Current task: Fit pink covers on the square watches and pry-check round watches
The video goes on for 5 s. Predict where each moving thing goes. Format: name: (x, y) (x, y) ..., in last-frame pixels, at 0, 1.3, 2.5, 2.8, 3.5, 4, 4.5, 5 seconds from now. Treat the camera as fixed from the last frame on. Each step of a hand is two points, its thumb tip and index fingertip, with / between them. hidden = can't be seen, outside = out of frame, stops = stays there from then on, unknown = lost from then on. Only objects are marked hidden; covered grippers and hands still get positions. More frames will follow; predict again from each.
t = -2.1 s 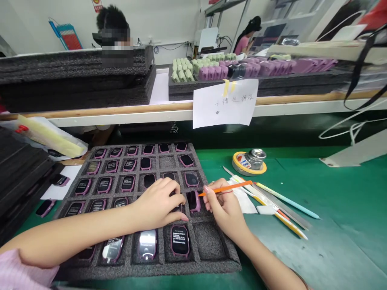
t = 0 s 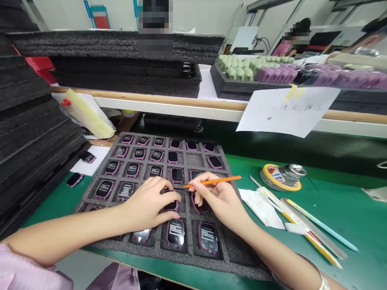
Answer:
orange pry stick: (213, 181) (204, 189) (211, 229) (212, 231) (262, 228) (270, 241) (256, 245) (255, 245)
purple smartwatch body: (170, 201) (171, 202) (178, 200) stops
purple smartwatch body: (176, 233) (176, 233) (169, 231) (168, 231) hidden hidden hidden hidden
left hand: (177, 215)/(177, 201) (177, 215)/(176, 195) (177, 255)/(175, 224) (177, 255)/(174, 224) (224, 281)/(220, 242) (214, 259)/(213, 237) (209, 259)/(207, 243) (210, 262)/(208, 233)
right hand: (194, 180)/(194, 187) (187, 190)/(191, 193) (188, 224)/(191, 232) (188, 225)/(191, 233) (237, 215)/(233, 220) (239, 226)/(236, 232) (229, 237)/(231, 248) (225, 236)/(227, 249)

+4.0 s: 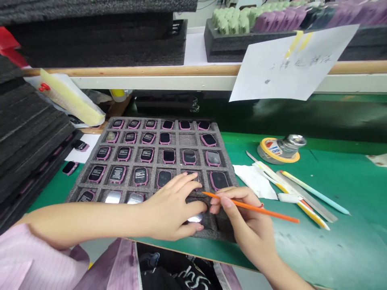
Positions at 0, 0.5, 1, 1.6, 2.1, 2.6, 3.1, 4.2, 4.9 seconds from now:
orange pry stick: (251, 208) (239, 213) (237, 213) (232, 204) (233, 209) (247, 178) (171, 110) hidden (170, 110)
grey foam compartment tray: (154, 169) (154, 169) (154, 169) (154, 169) (154, 169) (158, 172) (162, 166) stops
purple smartwatch body: (195, 214) (189, 213) (188, 214) (186, 213) (187, 216) (187, 216) (187, 216) hidden hidden
left hand: (200, 228)/(201, 210) (194, 228)/(194, 215) (195, 231)/(194, 206) (193, 232)/(192, 205) (137, 179)/(139, 156) (97, 153)/(107, 147) (132, 136)/(133, 127) (155, 131)/(152, 117) (142, 130)/(139, 127)
right hand: (222, 197)/(219, 202) (213, 208)/(214, 218) (209, 207)/(211, 218) (206, 202)/(206, 213) (207, 204)/(205, 215) (215, 176)/(214, 183) (156, 112)/(157, 113) unknown

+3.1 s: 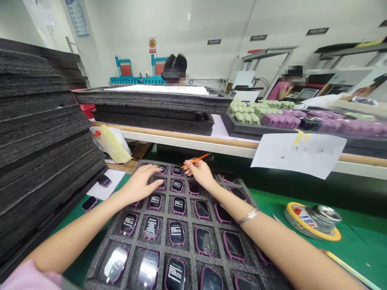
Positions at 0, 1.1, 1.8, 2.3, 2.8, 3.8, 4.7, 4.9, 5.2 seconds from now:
orange pry stick: (196, 160) hidden (194, 159) (173, 158) (174, 159) (160, 159) (161, 157) (160, 162) (156, 170)
left hand: (161, 181)/(162, 171) (180, 176)/(177, 163) (168, 174)/(165, 170) (162, 173)/(161, 168) (162, 174)/(159, 163) (148, 172)/(146, 164) (149, 176)/(147, 175) (148, 188)/(146, 184) (143, 187)/(142, 182)

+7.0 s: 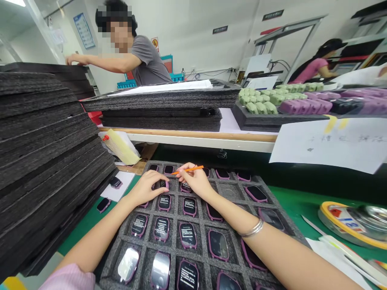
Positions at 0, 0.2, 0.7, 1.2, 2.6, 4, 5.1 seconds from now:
orange pry stick: (187, 170) (184, 172) (183, 174) (182, 175) (205, 175) (210, 186) (212, 186)
left hand: (169, 189)/(169, 182) (169, 189)/(169, 183) (167, 189)/(165, 175) (167, 189)/(166, 177) (188, 194)/(186, 179) (190, 215)/(189, 204) (172, 215)/(170, 202)
right hand: (176, 168)/(175, 169) (172, 171)/(172, 172) (172, 173)/(172, 175) (171, 174)/(171, 175) (191, 174)/(190, 176) (198, 186)/(200, 189) (196, 185)/(199, 190)

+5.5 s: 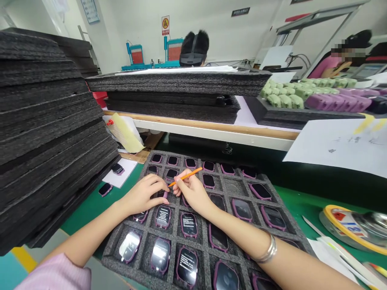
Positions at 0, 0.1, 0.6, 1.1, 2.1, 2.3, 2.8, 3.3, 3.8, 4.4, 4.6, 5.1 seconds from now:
orange pry stick: (186, 177) (186, 177) (185, 179) (173, 175) (163, 174) (165, 174) (157, 193) (158, 196) (177, 185) (188, 203) (187, 208) (188, 210)
purple smartwatch body: (140, 215) (140, 215) (140, 215) (140, 215) (140, 215) (140, 215) (133, 212) (134, 209) hidden hidden hidden hidden
left hand: (169, 201)/(168, 193) (169, 202)/(167, 190) (168, 200)/(162, 185) (148, 194)/(149, 189) (149, 196)/(147, 179) (150, 204)/(147, 196) (140, 223)/(142, 211) (142, 225)/(139, 200) (163, 237)/(163, 218) (163, 234)/(166, 224) (162, 234)/(165, 221) (164, 237)/(162, 212)
right hand: (173, 174)/(178, 180) (172, 177)/(177, 181) (171, 180)/(177, 183) (160, 175)/(166, 178) (150, 175)/(152, 179) (151, 174)/(156, 178) (140, 199)/(149, 198) (141, 200)/(148, 202) (159, 189)/(167, 190) (170, 205)/(177, 208) (170, 211)/(176, 213) (173, 211)/(178, 215)

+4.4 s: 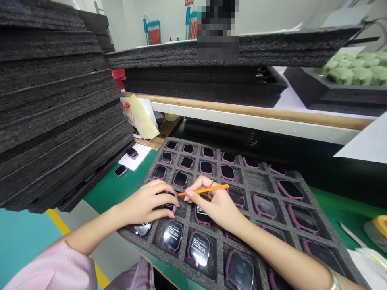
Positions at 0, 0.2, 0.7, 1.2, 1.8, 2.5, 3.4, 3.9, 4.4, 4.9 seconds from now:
orange pry stick: (204, 190) (203, 195) (204, 197) (253, 206) (251, 209) (244, 214) (254, 241) (244, 247) (252, 241) (198, 225)
purple smartwatch body: (199, 248) (199, 248) (199, 248) (199, 248) (199, 248) (199, 248) (191, 244) (192, 248) (197, 253) (197, 253)
purple smartwatch body: (173, 234) (173, 234) (173, 234) (173, 234) (173, 234) (173, 234) hidden hidden (166, 235) (158, 231)
left hand: (175, 217)/(178, 208) (175, 217)/(177, 205) (175, 219)/(175, 196) (198, 225)/(200, 209) (209, 232)/(209, 214) (207, 233)/(208, 204) (203, 273)/(204, 251) (204, 282)/(202, 239) (181, 263)/(177, 238) (166, 259)/(166, 237)
right hand: (185, 190)/(191, 194) (184, 196)/(190, 199) (188, 196)/(192, 201) (230, 199)/(231, 204) (226, 204)/(228, 208) (221, 208)/(222, 214) (225, 230)/(227, 238) (215, 240)/(219, 251) (216, 232)/(221, 244) (175, 222)/(180, 229)

